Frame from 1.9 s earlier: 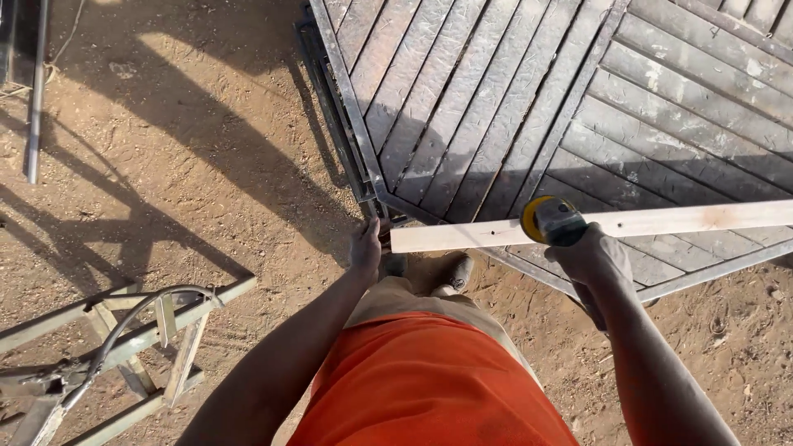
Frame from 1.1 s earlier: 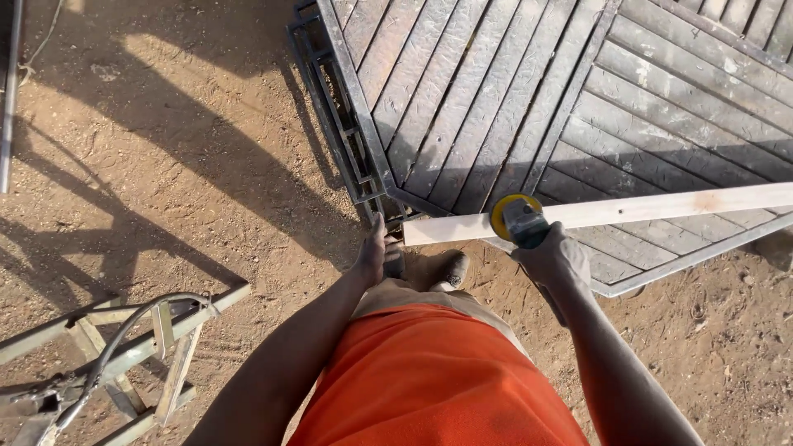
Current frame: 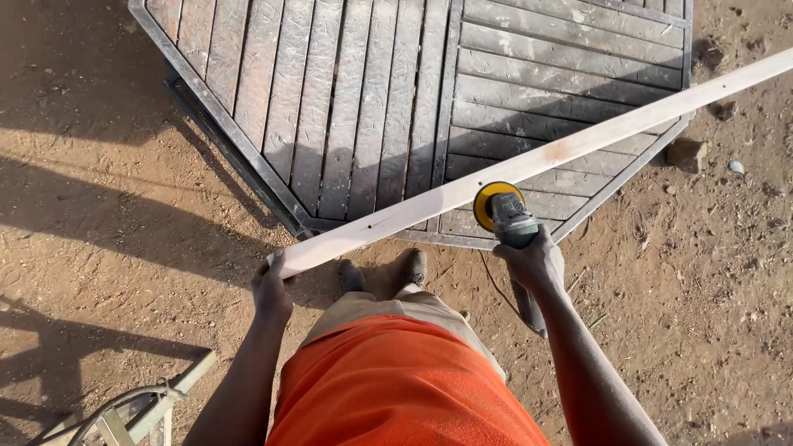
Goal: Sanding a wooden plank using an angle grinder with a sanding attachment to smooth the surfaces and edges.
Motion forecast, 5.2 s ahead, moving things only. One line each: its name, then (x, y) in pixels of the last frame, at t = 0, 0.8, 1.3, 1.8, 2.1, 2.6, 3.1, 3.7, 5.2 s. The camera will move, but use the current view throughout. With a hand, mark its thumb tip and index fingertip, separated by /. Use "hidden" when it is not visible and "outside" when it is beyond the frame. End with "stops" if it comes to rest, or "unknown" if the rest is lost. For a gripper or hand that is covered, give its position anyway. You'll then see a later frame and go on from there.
long pale wooden plank: (558, 151) (458, 193) (455, 196) (451, 196) (445, 199) (456, 192) (451, 194) (453, 195) (459, 196)
angle grinder with yellow sanding disc: (517, 233) (403, 230) (549, 194) (512, 196) (576, 184) (597, 171) (557, 182) (656, 150) (691, 133)
left hand: (279, 248)/(280, 259) (262, 235)/(274, 262) (280, 234)/(272, 264) (283, 236)/(274, 260) (284, 237)/(278, 268) (441, 219)/(434, 177) (444, 217)/(439, 188) (449, 212)/(442, 187) (466, 209)/(449, 175)
right hand: (490, 250)/(524, 237) (396, 251)/(422, 222) (529, 212)/(560, 202) (500, 217)/(525, 202) (558, 201)/(586, 194) (584, 188)/(606, 177) (561, 193)/(574, 183) (636, 168)/(663, 160) (675, 149)/(697, 142)

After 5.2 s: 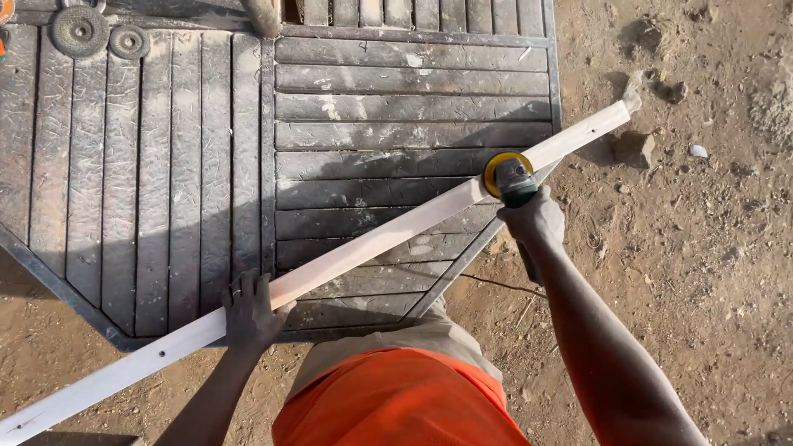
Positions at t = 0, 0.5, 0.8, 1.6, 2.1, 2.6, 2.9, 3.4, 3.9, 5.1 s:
long pale wooden plank: (285, 290) (278, 289) (271, 293) (278, 291) (296, 279) (286, 283) (288, 280) (293, 280) (293, 281) (296, 312)
angle grinder with yellow sanding disc: (519, 193) (548, 166) (615, 142) (646, 158) (579, 157) (620, 122) (702, 105) (529, 168) (711, 86) (720, 142)
left hand: (296, 302)/(269, 270) (380, 259)/(355, 234) (378, 260)/(354, 236) (376, 255)/(352, 234) (417, 242)/(381, 208) (426, 235)/(399, 213) (427, 234)/(400, 214) (421, 239)/(396, 211) (421, 238)/(401, 210) (430, 273)/(405, 233)
right hand: (503, 215)/(530, 201) (541, 190)/(563, 172) (593, 165)/(623, 153) (624, 172)/(649, 161) (575, 179)/(593, 161) (612, 142)/(631, 130) (685, 122)/(712, 117) (533, 188)/(540, 162) (692, 107)/(705, 100) (696, 157)/(707, 159)

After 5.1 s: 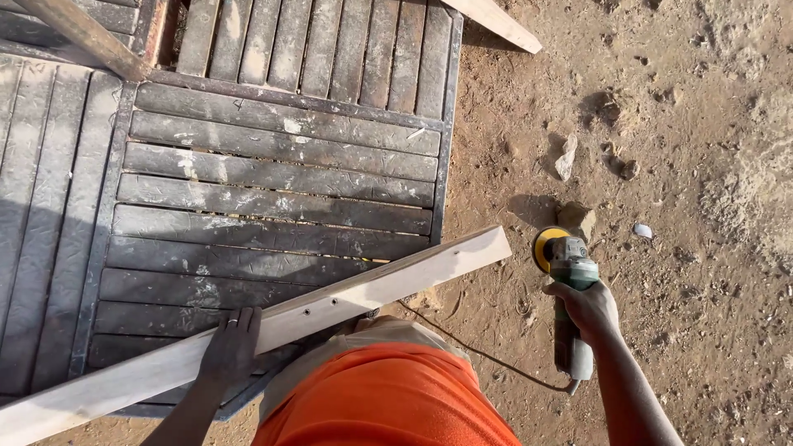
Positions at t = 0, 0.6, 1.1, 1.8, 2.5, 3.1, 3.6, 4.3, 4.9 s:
long pale wooden plank: (74, 399) (150, 375) (144, 375) (161, 372) (132, 389) (131, 387) (130, 388) (175, 359) (173, 363)
angle grinder with yellow sanding disc: (572, 280) (549, 216) (352, 280) (448, 239) (423, 268) (336, 310) (414, 275) (545, 179) (434, 211)
left hand: (279, 354)/(258, 308) (324, 305)/(299, 263) (259, 343)/(201, 303) (248, 342)/(207, 303) (210, 370)/(166, 325) (215, 369)/(176, 328) (249, 360)/(196, 306) (283, 325)/(259, 285) (281, 324)/(257, 287)
right hand: (546, 292)/(562, 293) (527, 230)/(556, 219) (354, 301)/(369, 273) (440, 261)/(466, 242) (407, 291)/(436, 272) (327, 336)/(352, 311) (408, 299)/(432, 279) (521, 192)/(556, 190) (439, 230)/(445, 207)

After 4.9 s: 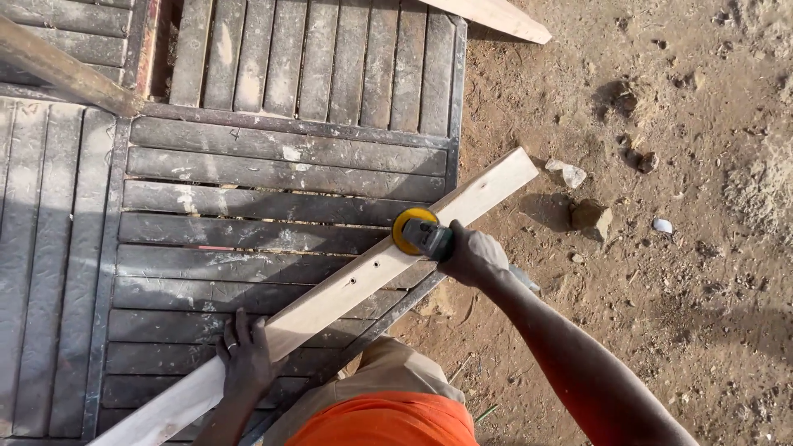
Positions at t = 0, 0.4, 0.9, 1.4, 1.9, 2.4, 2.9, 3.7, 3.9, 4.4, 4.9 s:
long pale wooden plank: (180, 406) (183, 401) (181, 405) (152, 427) (201, 389) (202, 385) (202, 385) (146, 429) (154, 421) (222, 366) (250, 355)
angle grinder with yellow sanding disc: (439, 243) (579, 169) (359, 310) (448, 244) (192, 430) (367, 334) (270, 394) outside (201, 430) outside (278, 381)
left hand: (287, 356)/(261, 321) (288, 357)/(263, 319) (288, 360)/(261, 316) (238, 402)/(187, 355) outside/(74, 439) outside/(86, 434) outside/(89, 430) outside outside outside outside
right hand: (445, 263)/(450, 238) (559, 193)/(594, 181) (372, 324)/(377, 300) (435, 267)/(467, 251) outside/(212, 413) (350, 362)/(382, 342) (264, 421)/(289, 380) outside outside/(222, 433) outside (257, 405)/(298, 388)

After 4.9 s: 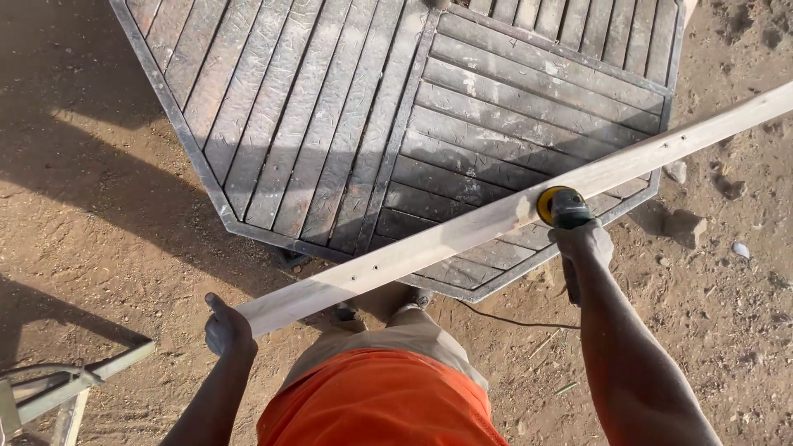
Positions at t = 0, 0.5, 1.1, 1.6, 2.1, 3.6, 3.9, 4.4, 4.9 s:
long pale wooden plank: (527, 207) (515, 211) (534, 203) (526, 207) (545, 200) (519, 210) (500, 216) (483, 220) (488, 216)
angle grinder with yellow sanding disc: (570, 221) (404, 283) (604, 203) (624, 208) (532, 241) (382, 287) (388, 283) (294, 308) (316, 299)
left hand: (207, 294)/(236, 315) (220, 282)/(242, 301) (395, 272)/(370, 238) (424, 269)/(405, 229) (410, 270)/(404, 230) (232, 289)/(250, 306) (213, 283)/(236, 295) (168, 288)/(224, 287) (177, 289)/(234, 285)
right hand: (548, 237)/(580, 232) (417, 300)/(421, 276) (591, 223)/(615, 211) (605, 224)/(630, 216) (529, 260)/(546, 243) (377, 307)/(403, 287) (376, 308)/(406, 288) (297, 329)/(312, 302) (318, 328)/(333, 298)

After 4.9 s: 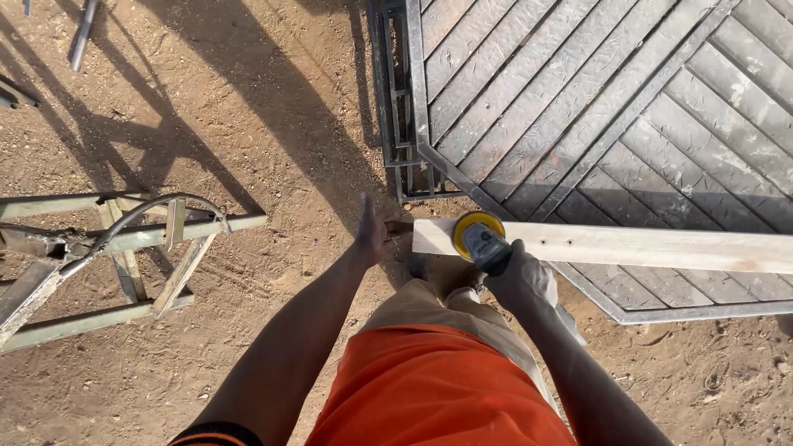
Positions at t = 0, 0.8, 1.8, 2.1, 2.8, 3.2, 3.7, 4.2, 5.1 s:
long pale wooden plank: (741, 253) (721, 255) (730, 237) (768, 225) (760, 223) (765, 224) (754, 220) (778, 220) (765, 210)
angle grinder with yellow sanding disc: (494, 255) (583, 290) (626, 302) (629, 283) (554, 212) (456, 197) (616, 268) (479, 266) (590, 352)
left hand: (363, 190)/(397, 205) (420, 215)/(408, 219) (421, 200)/(413, 209) (407, 193)/(408, 203) (376, 199)/(405, 214) (365, 201)/(404, 208) (417, 197)/(421, 202) (418, 193)/(417, 207) (461, 236)/(438, 214)
right hand: (488, 283)/(511, 261) (558, 301)/(599, 297) (583, 307)/(610, 312) (592, 292)/(630, 290) (534, 230)/(565, 224) (445, 223)/(478, 200) (583, 280)/(630, 277) (474, 283)/(499, 273) (558, 357)/(582, 355)

